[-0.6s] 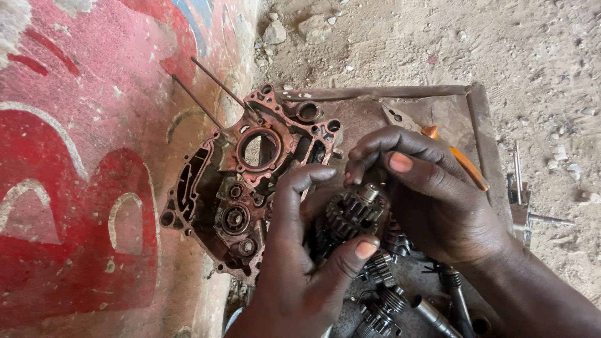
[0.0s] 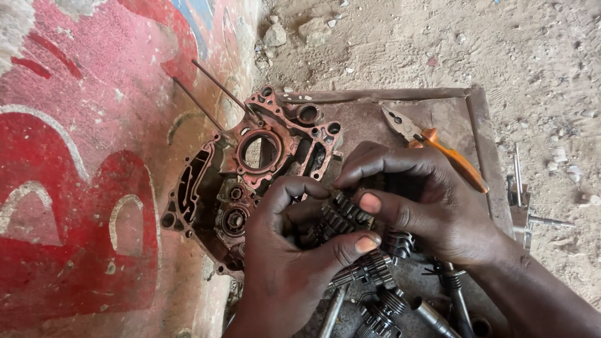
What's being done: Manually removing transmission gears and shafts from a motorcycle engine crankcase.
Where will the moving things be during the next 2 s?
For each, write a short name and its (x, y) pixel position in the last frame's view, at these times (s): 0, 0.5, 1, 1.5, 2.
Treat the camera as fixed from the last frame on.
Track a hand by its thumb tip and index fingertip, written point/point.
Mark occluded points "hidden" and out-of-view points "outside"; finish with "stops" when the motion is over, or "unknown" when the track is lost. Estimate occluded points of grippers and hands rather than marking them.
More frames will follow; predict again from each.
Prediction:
left hand: (372, 238)/(332, 206) (373, 235)/(329, 202) (371, 237)/(334, 192) (364, 227)/(341, 193) (368, 231)/(341, 192)
right hand: (361, 201)/(339, 187) (347, 202)/(327, 190) (346, 214)/(320, 189) (339, 209)/(325, 187) (336, 209)/(322, 193)

